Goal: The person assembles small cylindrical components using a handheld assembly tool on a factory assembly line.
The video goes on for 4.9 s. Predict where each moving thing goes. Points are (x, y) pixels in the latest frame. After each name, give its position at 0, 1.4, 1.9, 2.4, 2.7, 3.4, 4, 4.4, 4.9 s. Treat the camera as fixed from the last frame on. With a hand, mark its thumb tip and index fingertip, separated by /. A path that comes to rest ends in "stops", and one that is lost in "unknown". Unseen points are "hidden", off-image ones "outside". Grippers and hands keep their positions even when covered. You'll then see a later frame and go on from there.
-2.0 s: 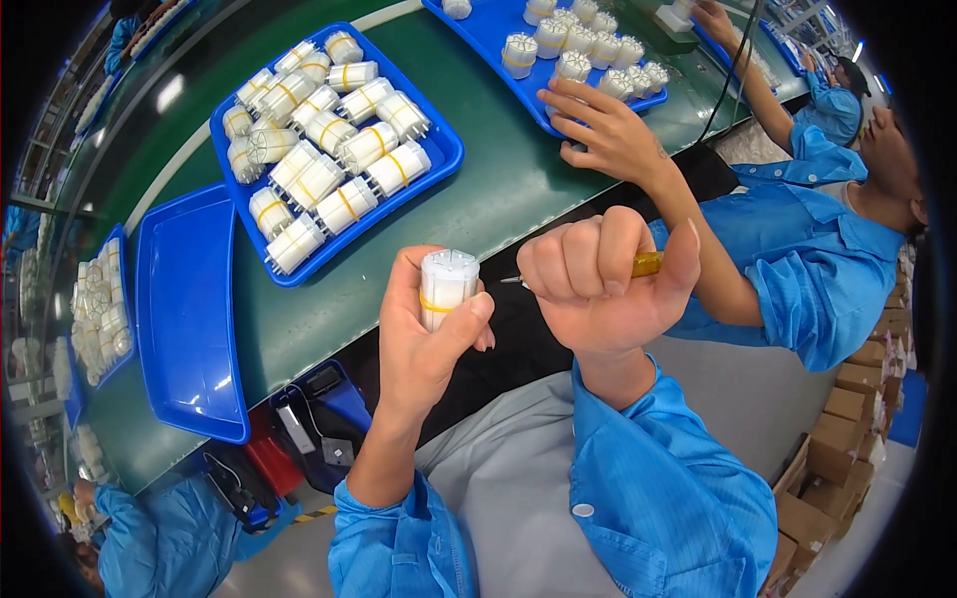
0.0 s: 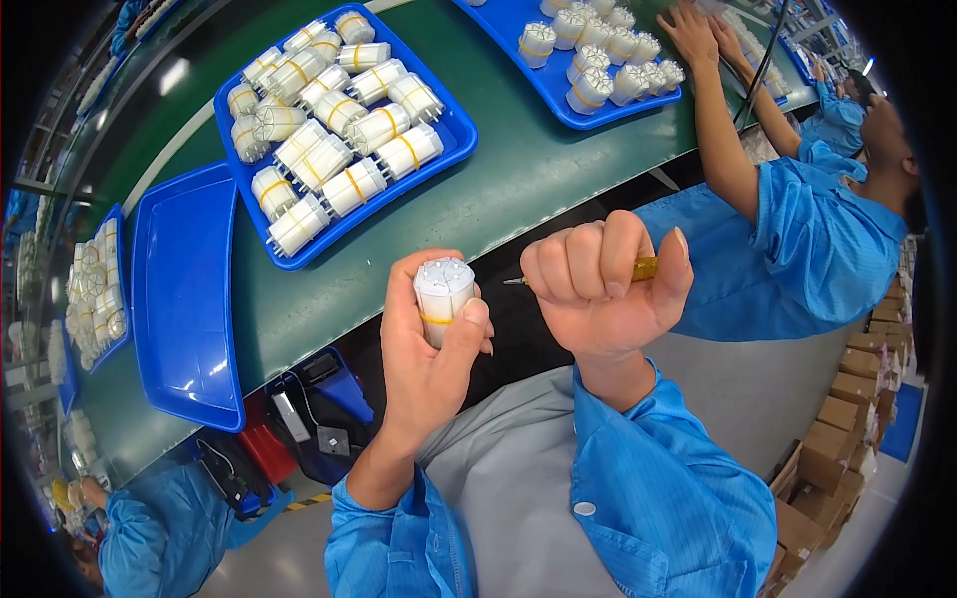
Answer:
yellow-handled pointed tool: (598, 274) (594, 275) (590, 270) (599, 269) (606, 263) (621, 108) (639, 127) (626, 169) (593, 255)
rubber-banded bundle of white components: (444, 300) (442, 306) (433, 299) (222, 173) (245, 150) stops
rubber-banded bundle of white components: (589, 91) (589, 91) (589, 91) (589, 91) (589, 91) (598, 92) (597, 100) (439, 247) (452, 298)
left hand: (476, 300)/(456, 258) (475, 311)/(434, 261) (457, 299)/(413, 253) (241, 169)/(213, 156) (254, 160)/(246, 130) (251, 159)/(243, 141) (307, 209)/(267, 156) (452, 254)/(450, 204) (453, 288)/(484, 262)
right hand: (688, 230)/(622, 295) (677, 231)/(618, 296) (672, 225)/(614, 290) (673, 223)/(622, 282) (677, 218)/(630, 275) (585, 92)/(609, 83) (616, 92)/(615, 91) (483, 250)/(456, 267) (691, 199)/(626, 274)

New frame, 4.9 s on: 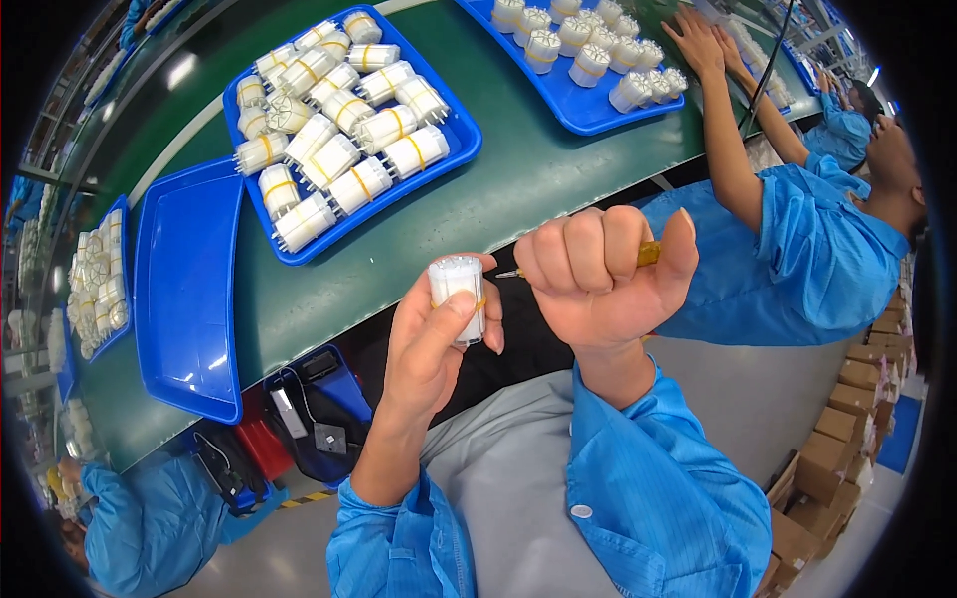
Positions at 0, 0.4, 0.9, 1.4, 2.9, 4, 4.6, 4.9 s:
yellow-handled pointed tool: (595, 262) (571, 271) (557, 274) (566, 274) (529, 271) (554, 265) (517, 280) (547, 269)
left hand: (458, 289)/(489, 264) (513, 321)/(494, 284) (505, 319)/(489, 286) (497, 322)/(468, 294) (477, 309)/(447, 285) (477, 313)/(451, 285) (470, 314)/(439, 289) (475, 314)/(447, 286)
right hand: (692, 210)/(627, 280) (663, 207)/(602, 291) (627, 203)/(591, 289) (646, 205)/(600, 289) (560, 206)/(557, 284) (619, 204)/(590, 280) (546, 222)/(549, 292) (605, 206)/(582, 283)

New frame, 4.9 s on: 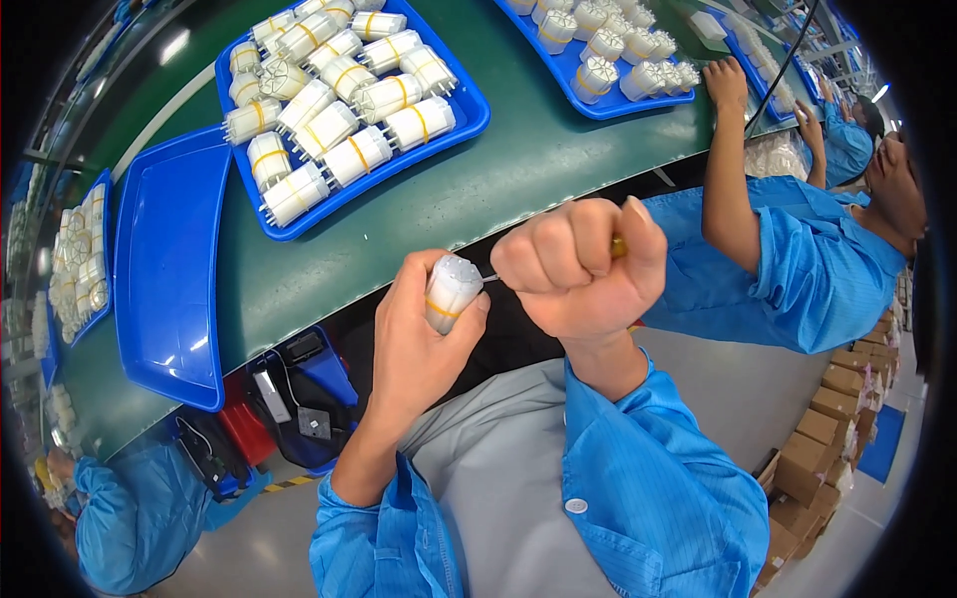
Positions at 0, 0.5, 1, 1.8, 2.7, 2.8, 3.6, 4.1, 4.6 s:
yellow-handled pointed tool: (568, 259) (541, 273) (573, 260) (574, 291) (545, 291) (560, 289) (554, 287) (559, 289) (541, 301)
rubber-banded bundle of white components: (452, 292) (456, 298) (430, 293) (446, 322) stops
left hand: (482, 299)/(453, 268) (471, 297)/(445, 269) (462, 300)/(456, 256) (494, 334)/(472, 288) (490, 323)/(468, 291) (489, 321)/(468, 291) (482, 322)/(464, 285) stops
right hand: (636, 196)/(603, 275) (598, 221)/(575, 292) (648, 205)/(609, 273) (657, 237)/(608, 314) (585, 214)/(584, 295) (615, 228)/(595, 308) (608, 224)/(588, 305) (617, 223)/(592, 304) (581, 227)/(573, 306)

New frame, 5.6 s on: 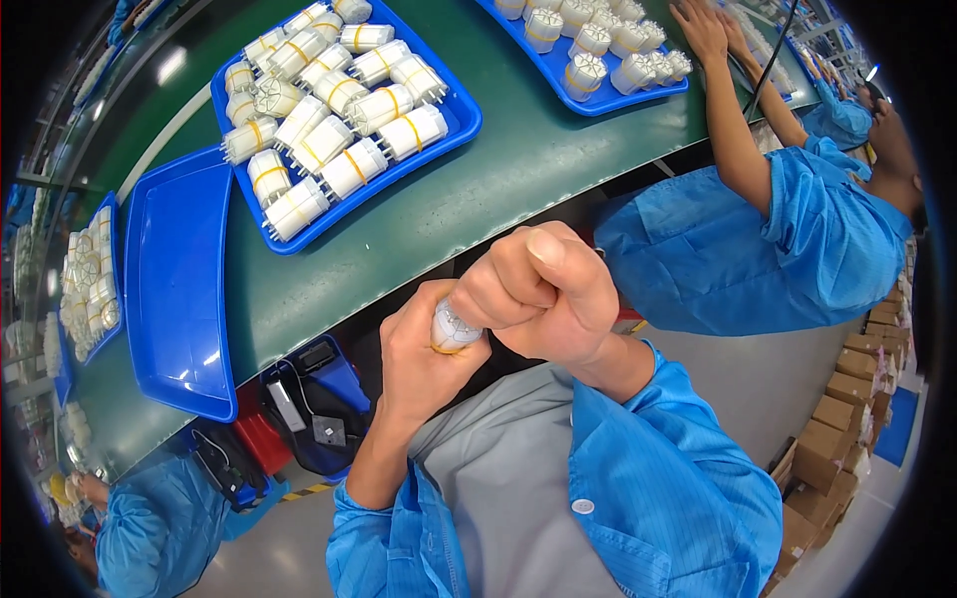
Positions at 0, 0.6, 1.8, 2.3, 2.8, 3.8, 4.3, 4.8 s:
yellow-handled pointed tool: (523, 299) (568, 269) (589, 165) (555, 215) (629, 242) (589, 235) (604, 239) (585, 257)
rubber-banded bundle of white components: (456, 324) (340, 190) (356, 45) stops
rubber-banded bundle of white components: (585, 76) (585, 76) (531, 117) (436, 207) (478, 261) (478, 270) (478, 270) (473, 281)
left hand: (482, 321)/(466, 291) (372, 202)/(329, 149) (508, 185)/(459, 109) (465, 199)/(456, 165) (525, 278)/(514, 249) (518, 292)/(512, 275) (519, 289)/(502, 254) (512, 293)/(487, 267)
right hand: (547, 228)/(553, 300) (606, 224)/(591, 282) (583, 112)/(537, 118) (528, 196)/(524, 236) (746, 208)/(654, 267) (668, 174)/(617, 248) (680, 183)/(631, 250) (668, 220)/(614, 276)

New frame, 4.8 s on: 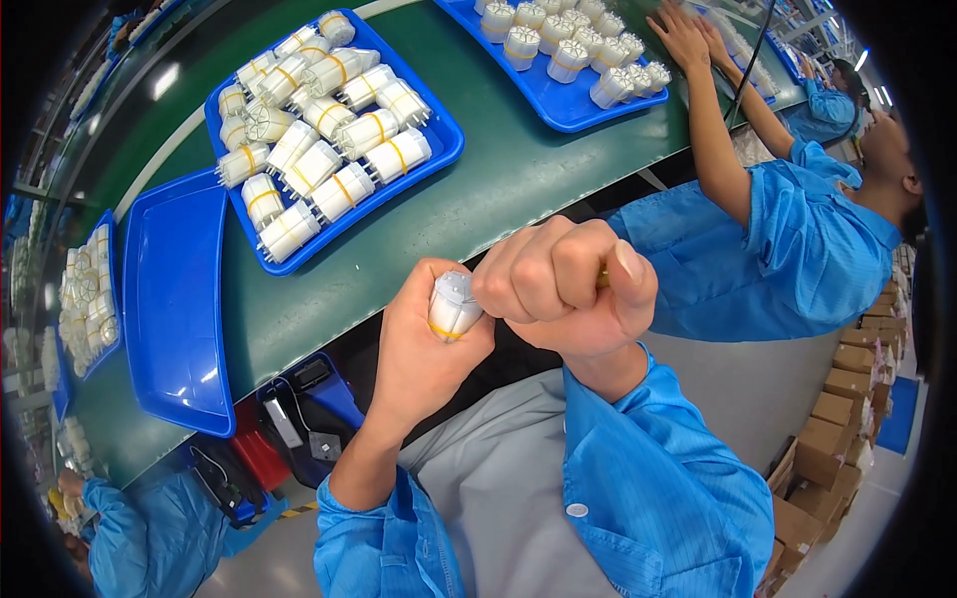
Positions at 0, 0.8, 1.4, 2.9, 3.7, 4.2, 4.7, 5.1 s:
yellow-handled pointed tool: (559, 284) (561, 289) (534, 292) (533, 285) (541, 281) (529, 300) (564, 274) (556, 279)
rubber-banded bundle of white components: (455, 305) (443, 305) (449, 306) (441, 309) (438, 303) (448, 313) (420, 317) (422, 326)
left hand: (493, 315)/(468, 290) (481, 306)/(449, 278) (474, 308)/(452, 281) (468, 311)/(433, 281) (467, 312)/(439, 280) (465, 315)/(443, 283) (461, 327)/(447, 280) (450, 336)/(451, 288)
right hand: (639, 248)/(590, 300) (639, 255)/(589, 307) (593, 261)/(564, 308) (590, 255)/(569, 304) (579, 224)/(579, 284) (580, 274)/(561, 316) (636, 222)/(607, 281) (619, 225)/(594, 284)

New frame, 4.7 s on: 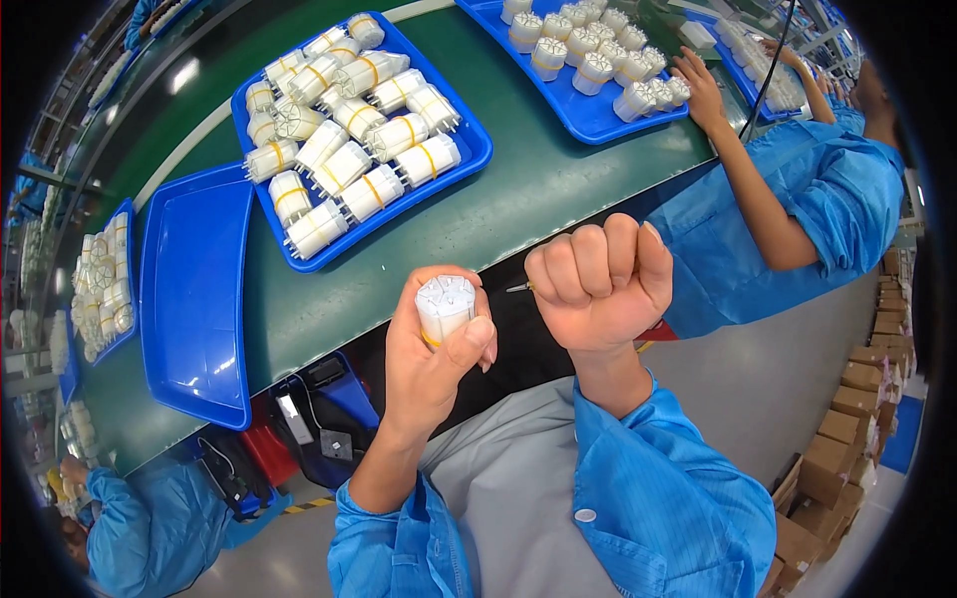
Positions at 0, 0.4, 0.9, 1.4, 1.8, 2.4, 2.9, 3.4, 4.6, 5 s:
yellow-handled pointed tool: (586, 274) (578, 278) (514, 279) (413, 15) (370, 7) (471, 3) (634, 91) (553, 183) (640, 278) (621, 292)
rubber-banded bundle of white components: (447, 311) (450, 319) (438, 254) (390, 31) (359, 29) (380, 27) stops
rubber-banded bundle of white components: (634, 102) (634, 102) (634, 102) (634, 102) (634, 102) (634, 102) (642, 91) (544, 169) (489, 286) (495, 305)
left hand: (487, 322)/(473, 278) (477, 329)/(477, 285) (435, 261)/(447, 212) (472, 256)/(454, 222) (469, 259)/(458, 230) (461, 257)/(452, 236) (465, 259)/(462, 239) (474, 264)/(468, 244) (531, 294)/(519, 271) (530, 320)/(528, 298)
right hand: (655, 225)/(626, 281) (638, 228)/(614, 285) (455, 296)/(455, 261) (395, 33)/(423, 21) (346, 34)/(384, 18) (440, 13)/(480, 11) (618, 92)/(632, 81) (524, 175)/(537, 150) (730, 244)/(656, 303) (714, 254)/(639, 315)

